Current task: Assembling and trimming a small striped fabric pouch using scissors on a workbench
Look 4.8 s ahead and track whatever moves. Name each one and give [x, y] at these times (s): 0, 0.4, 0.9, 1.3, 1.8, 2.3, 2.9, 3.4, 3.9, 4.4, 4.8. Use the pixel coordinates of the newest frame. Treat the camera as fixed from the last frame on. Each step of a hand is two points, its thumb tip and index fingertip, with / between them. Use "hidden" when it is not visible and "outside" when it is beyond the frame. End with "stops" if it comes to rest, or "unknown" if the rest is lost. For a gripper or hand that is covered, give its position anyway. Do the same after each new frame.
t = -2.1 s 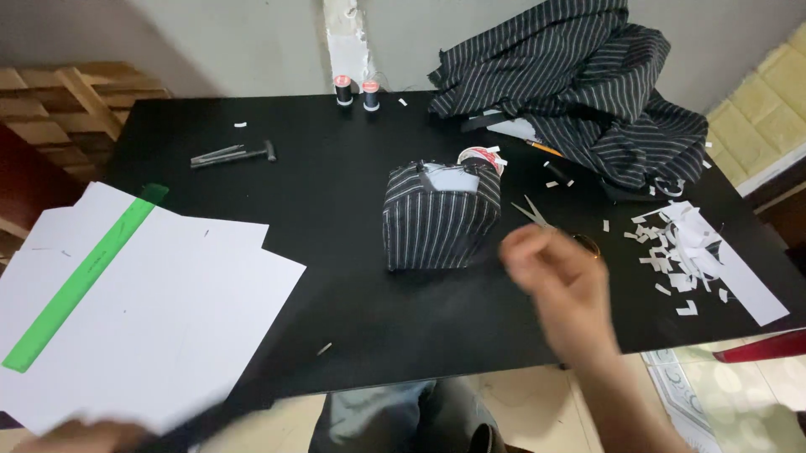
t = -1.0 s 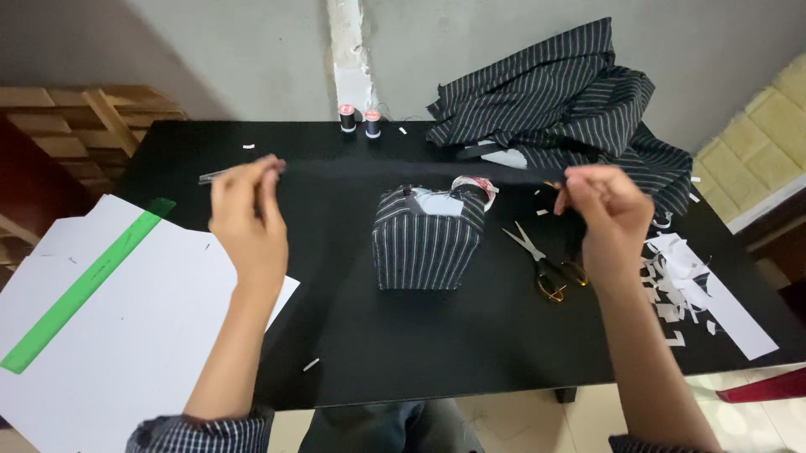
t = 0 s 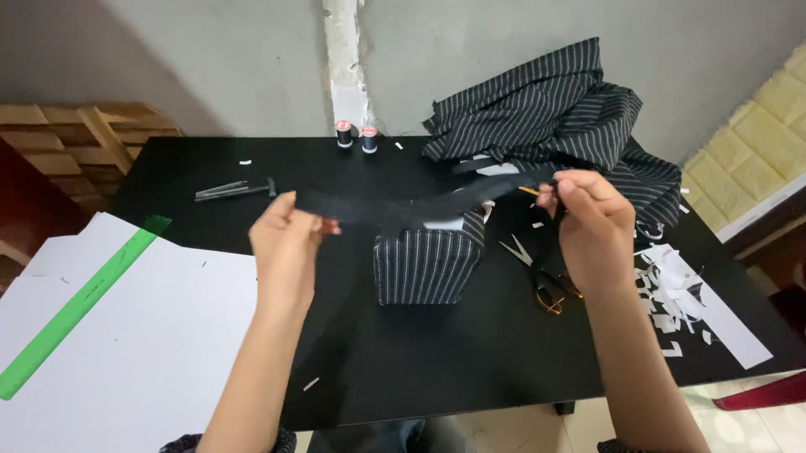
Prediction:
long black zipper strip: [426, 211] [454, 158] [461, 196] [550, 233] [529, 307] [541, 270] [521, 263] [521, 270] [512, 298] [509, 303] [534, 301]
left hand: [325, 199]/[323, 201] [320, 188]/[332, 203] [280, 205]/[294, 223] [260, 346]/[286, 365] [441, 349]/[460, 294] [417, 371]/[440, 387] [331, 343]/[353, 344] [335, 340]/[334, 334] [327, 325]/[321, 324] [311, 315]/[312, 314] [376, 236]/[380, 249]
right hand: [562, 182]/[554, 175] [610, 172]/[602, 165] [650, 200]/[647, 205] [659, 208]/[659, 214] [580, 256]/[572, 258] [699, 170]/[700, 174] [726, 188]/[730, 181] [717, 183]/[718, 181] [659, 191]/[659, 194] [658, 193]/[660, 192] [664, 183]/[658, 196]

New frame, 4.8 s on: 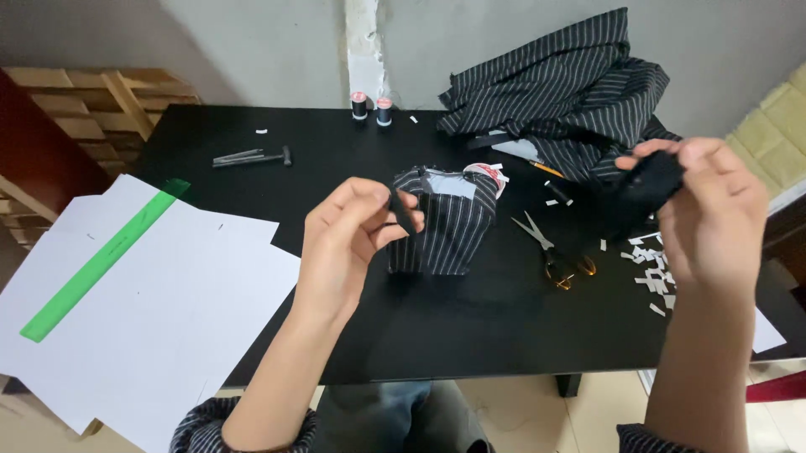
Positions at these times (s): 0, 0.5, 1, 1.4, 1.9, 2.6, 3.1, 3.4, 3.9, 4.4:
long black zipper strip: [542, 264] [475, 213] [484, 161] [526, 143] [396, 142] [345, 189] [354, 208] [403, 182] [399, 178] [413, 197]
left hand: [388, 195]/[392, 207] [423, 159]/[430, 169] [335, 146]/[340, 153] [381, 168]/[384, 179] [137, 154]/[138, 159] [26, 206]/[46, 217] [288, 166]/[333, 147] [378, 193]/[396, 213] [382, 203]/[397, 212] [396, 242]/[402, 211]
right hand: [681, 151]/[674, 165] [463, 239]/[466, 241] [558, 184]/[542, 167] [613, 136]/[609, 154] [569, 84]/[545, 94] [517, 171]/[503, 142] [404, 162]/[400, 168] [442, 173]/[432, 163] [427, 170]/[400, 121] [438, 182]/[432, 189]

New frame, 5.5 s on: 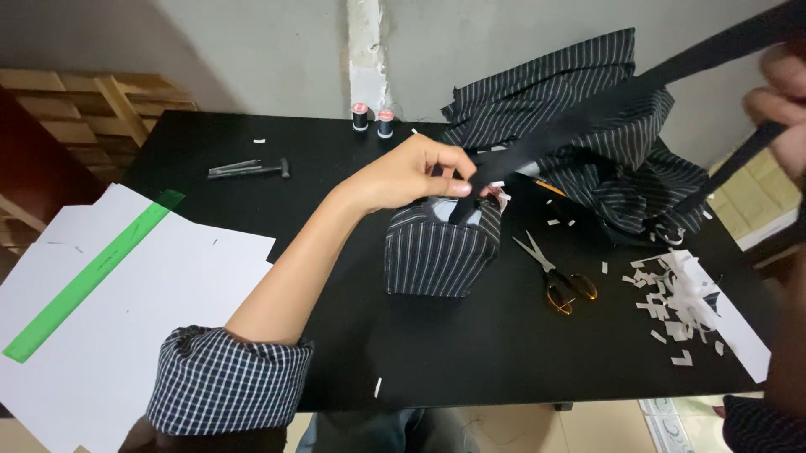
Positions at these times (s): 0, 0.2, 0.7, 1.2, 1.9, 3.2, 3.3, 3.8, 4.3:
small striped fabric pouch: [440, 249] [440, 249] [440, 249] [434, 244] [410, 237] [413, 303] [415, 302] [409, 295] [407, 285]
long black zipper strip: [642, 86] [621, 84] [520, 201] [468, 207] [467, 225] [457, 236] [453, 235] [466, 255] [430, 228]
left hand: [470, 194]/[471, 195] [447, 197]/[467, 186] [399, 202]/[409, 178] [437, 271]/[409, 222] [405, 265]/[402, 219] [387, 290]/[384, 280] [391, 293]/[389, 284] [378, 271]/[374, 268] [383, 254]/[377, 253]
right hand: outside [733, 73]/[687, 91] [491, 178]/[497, 186] [453, 215]/[459, 212] [424, 217]/[428, 221] [478, 237]/[470, 241] [475, 224]/[467, 230] [505, 255]/[487, 266] [447, 232]/[445, 213]

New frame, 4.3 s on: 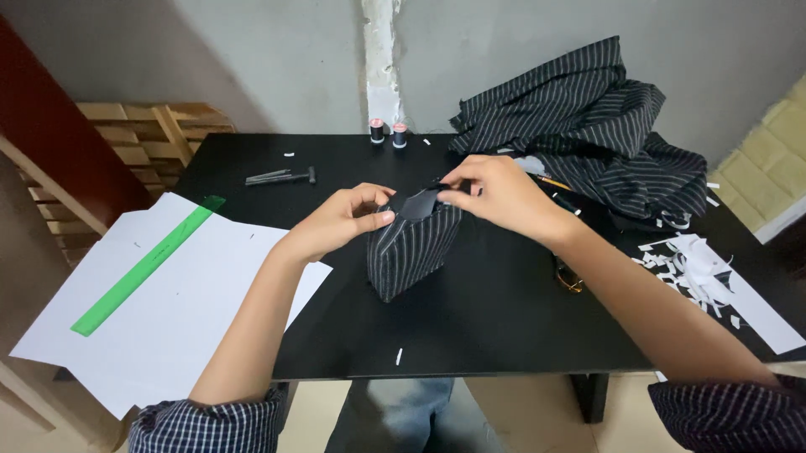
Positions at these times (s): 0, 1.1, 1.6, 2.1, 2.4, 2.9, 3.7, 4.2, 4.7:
small striped fabric pouch: [413, 245] [423, 254] [429, 259] [428, 261] [425, 261] [434, 260] [428, 259] [426, 261] [414, 246]
long black zipper strip: [431, 195] [442, 210] [456, 188] [446, 199] [446, 200] [458, 228] [443, 225] [434, 221] [416, 202]
left hand: [391, 218]/[386, 220] [425, 239]/[417, 242] [433, 245]/[424, 249] [428, 248]/[417, 253] [427, 249]/[417, 251] [438, 253]/[429, 255] [432, 256]/[418, 251] [421, 251]/[413, 250] [377, 215]/[374, 209]
right hand: [446, 198]/[444, 183] [455, 206]/[444, 197] [482, 151]/[477, 146] [451, 181]/[435, 182] [464, 183]/[445, 182] [446, 243]/[440, 245] [435, 216]/[436, 207] [454, 200]/[448, 190] [455, 196]/[446, 168]

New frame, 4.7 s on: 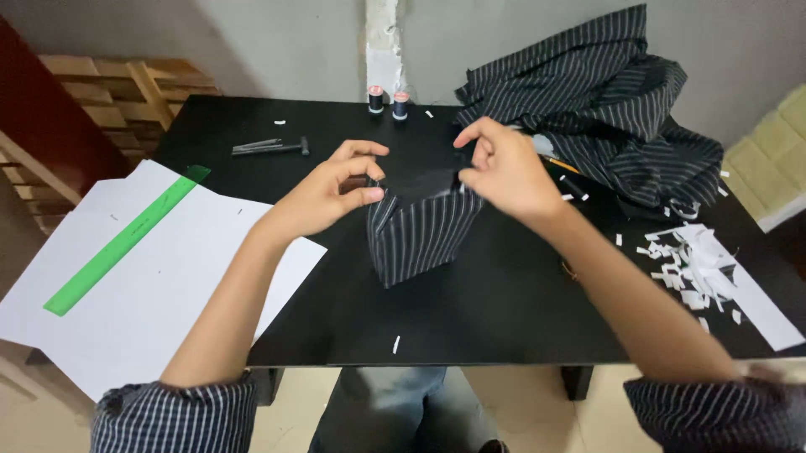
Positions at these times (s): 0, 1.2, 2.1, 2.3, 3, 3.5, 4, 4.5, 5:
small striped fabric pouch: [422, 233] [422, 237] [420, 245] [419, 246] [419, 241] [426, 242] [431, 239] [432, 226] [377, 186]
long black zipper strip: [426, 184] [440, 205] [432, 221] [428, 223] [443, 209] [441, 214] [433, 203] [578, 88] [550, 154]
left hand: [383, 197]/[380, 191] [398, 216]/[392, 218] [404, 225]/[400, 228] [404, 226]/[400, 230] [412, 228]/[406, 229] [425, 228]/[408, 233] [428, 260]/[378, 165] [416, 246]/[387, 212] [373, 220]/[343, 173]
right hand: [467, 178]/[459, 147] [463, 212]/[455, 191] [442, 238]/[443, 235] [442, 219]/[440, 225] [446, 223]/[447, 228] [442, 221]/[446, 226] [453, 201]/[450, 212] [745, 49]/[731, 48] [680, 146]/[666, 160]

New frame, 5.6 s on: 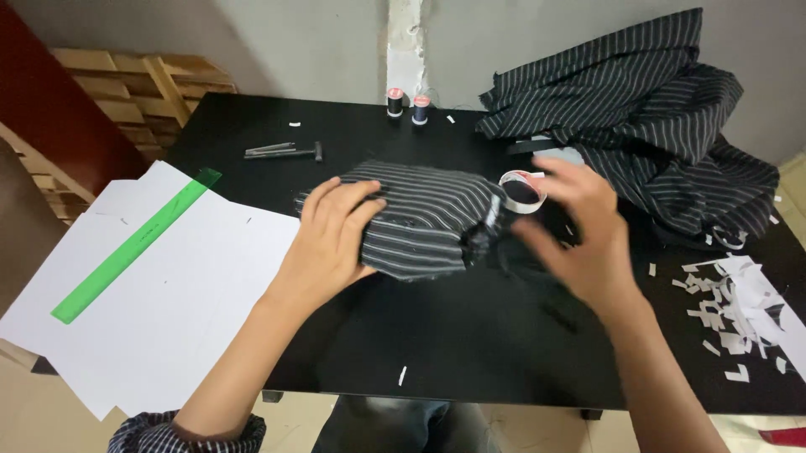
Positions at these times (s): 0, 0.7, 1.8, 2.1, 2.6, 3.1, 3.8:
small striped fabric pouch: [416, 220] [449, 291] [450, 307] [447, 299] [438, 282] [435, 281] [399, 253]
left hand: [404, 259]/[385, 199] [410, 277]/[459, 279] [446, 347]/[456, 272] [461, 351]/[430, 243] [431, 299]/[443, 248] [416, 366]/[426, 302] [377, 290]/[393, 258]
right hand: [515, 224]/[525, 186] [501, 266]/[483, 254] [502, 279]/[469, 271] [504, 270]/[466, 265] [492, 281]/[451, 285] [456, 329]/[443, 331] [512, 308]/[510, 263]

